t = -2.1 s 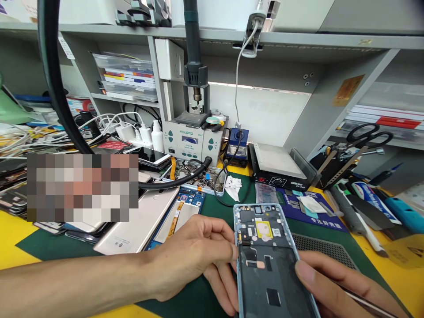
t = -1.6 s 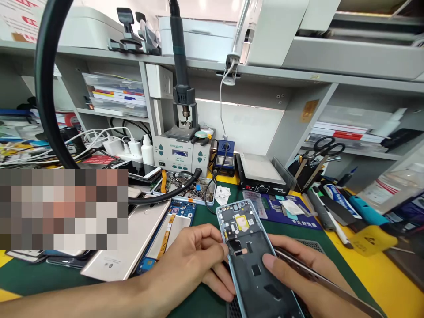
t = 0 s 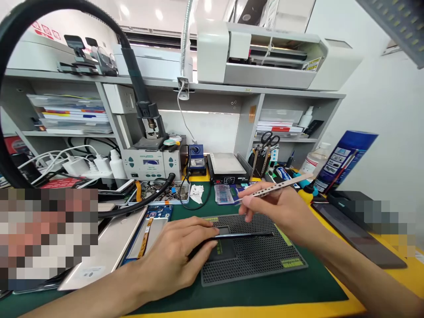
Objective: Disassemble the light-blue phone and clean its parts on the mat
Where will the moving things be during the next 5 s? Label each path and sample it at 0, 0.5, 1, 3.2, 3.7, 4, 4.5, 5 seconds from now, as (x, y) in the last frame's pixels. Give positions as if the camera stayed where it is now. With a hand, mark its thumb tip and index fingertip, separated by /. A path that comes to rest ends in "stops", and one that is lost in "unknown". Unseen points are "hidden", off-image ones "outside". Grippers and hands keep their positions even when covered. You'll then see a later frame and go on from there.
light-blue opened phone frame: (232, 236) (231, 232) (232, 233) (228, 236) (229, 241) (229, 243) (230, 247) (224, 247)
metal tweezers: (273, 188) (268, 215) (267, 220) (263, 229) (262, 229) (259, 223) (254, 216) (253, 227)
left hand: (213, 243)/(223, 237) (210, 242)/(219, 240) (210, 242)/(223, 244) (210, 252)/(220, 253) unknown
right hand: (241, 199)/(240, 202) (238, 225)/(239, 222) (239, 228)/(241, 223) (237, 241)/(237, 229) (237, 240)/(238, 229) unknown

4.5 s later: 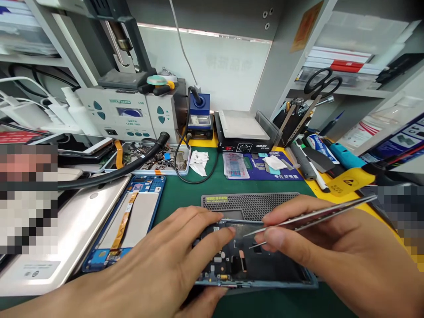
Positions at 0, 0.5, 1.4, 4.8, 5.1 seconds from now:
light-blue opened phone frame: (250, 254) (239, 251) (240, 248) stops
metal tweezers: (310, 219) (309, 241) (299, 250) (303, 274) (309, 261)
left hand: (219, 272)/(236, 235) (209, 279)/(228, 216) (204, 279)/(222, 226) (222, 268)/(231, 218) (225, 268)/(234, 215)
right hand: (259, 231)/(260, 230) (260, 266)/(257, 251) (251, 254)/(259, 271) (258, 293)/(251, 295) (251, 287)/(250, 295)

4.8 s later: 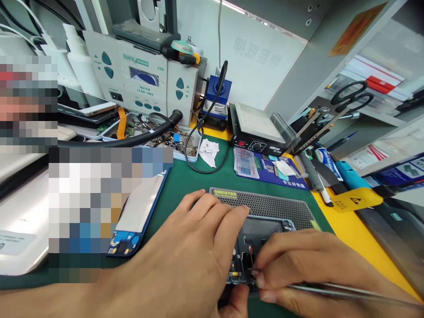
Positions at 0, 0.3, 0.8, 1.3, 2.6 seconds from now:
metal tweezers: (328, 291) (338, 278) (339, 280) (338, 282) hidden
left hand: (229, 269)/(246, 217) (231, 270)/(247, 215) (233, 264)/(249, 209) (224, 271)/(247, 214) (220, 266)/(248, 211)

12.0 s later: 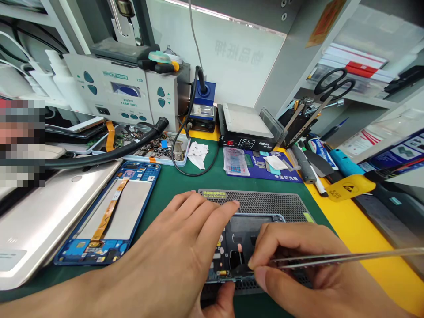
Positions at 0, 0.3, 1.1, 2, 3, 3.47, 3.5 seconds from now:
metal tweezers: (329, 260) (330, 259) (332, 266) (336, 280) (334, 286) (327, 289) (327, 288)
right hand: (260, 265)/(258, 278) (266, 272)/(261, 279) (269, 276)/(266, 290) (268, 277)/(269, 292) (274, 276)/(268, 299) (267, 277)/(263, 299) (267, 278)/(263, 297)

